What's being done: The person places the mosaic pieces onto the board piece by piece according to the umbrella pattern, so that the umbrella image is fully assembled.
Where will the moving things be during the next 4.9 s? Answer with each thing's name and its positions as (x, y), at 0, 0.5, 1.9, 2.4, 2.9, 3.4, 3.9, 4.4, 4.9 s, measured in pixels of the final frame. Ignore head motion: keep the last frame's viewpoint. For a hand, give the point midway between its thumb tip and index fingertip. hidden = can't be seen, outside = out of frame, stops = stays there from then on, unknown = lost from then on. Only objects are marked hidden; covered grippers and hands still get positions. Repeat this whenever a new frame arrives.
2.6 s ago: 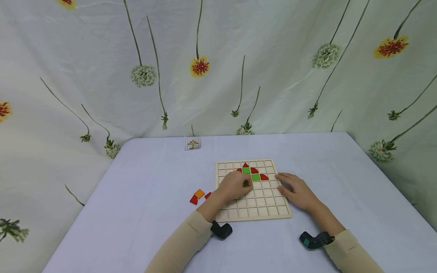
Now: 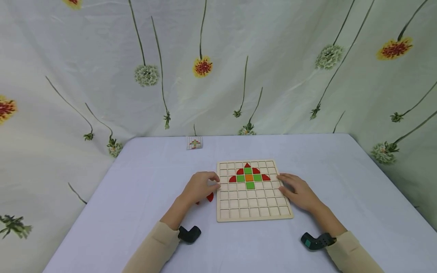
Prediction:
orange square mosaic tile: hidden hidden (202, 190) (212, 189) (225, 187) (237, 189) (243, 192) (250, 193) (252, 193)
left hand: (211, 185) (199, 189) (193, 192) (204, 190) (217, 189) (228, 191) (234, 193) (240, 195) (243, 195)

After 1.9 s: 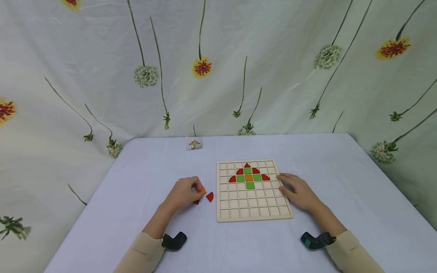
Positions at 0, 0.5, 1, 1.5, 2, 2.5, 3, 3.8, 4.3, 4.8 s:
orange square mosaic tile: (201, 190) (212, 189) (225, 187) (236, 189) (243, 192) (250, 193) stops
left hand: (193, 193) (204, 190) (216, 189) (227, 191) (234, 193) (240, 195) (242, 195) (243, 196) (243, 196) (240, 194)

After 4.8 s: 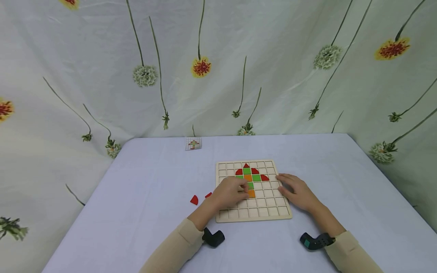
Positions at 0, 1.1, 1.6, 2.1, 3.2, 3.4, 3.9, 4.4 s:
red quarter-circle mosaic tile: (208, 195) (208, 195) (209, 197) (209, 197) (234, 196) (239, 197) (250, 202) (252, 202)
left hand: (239, 195) (203, 195) (204, 199) (203, 199) (229, 198) (234, 199) (245, 206) (246, 206)

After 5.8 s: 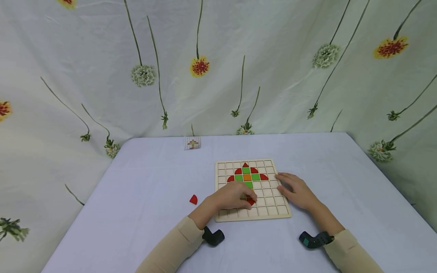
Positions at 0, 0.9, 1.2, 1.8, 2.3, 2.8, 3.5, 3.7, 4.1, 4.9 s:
red quarter-circle mosaic tile: (194, 199) (194, 199) (194, 199) (194, 199) (194, 199) (193, 199) (189, 195) (190, 193) (199, 191) (230, 195)
left hand: (246, 204) (228, 200) (216, 198) (197, 192) (189, 197) (188, 200) (186, 199) (189, 196) (200, 193) (227, 192)

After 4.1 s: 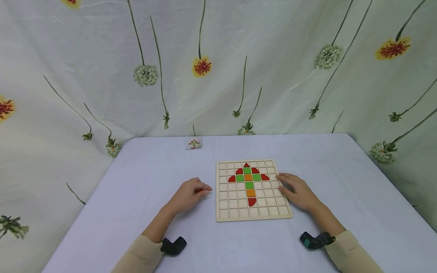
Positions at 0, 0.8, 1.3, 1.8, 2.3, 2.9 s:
red quarter-circle mosaic tile: (201, 190) (232, 195) (239, 197) (243, 200) (245, 202) (245, 203)
left hand: (201, 192) (229, 191) (234, 192) (234, 196) (236, 199) (236, 200)

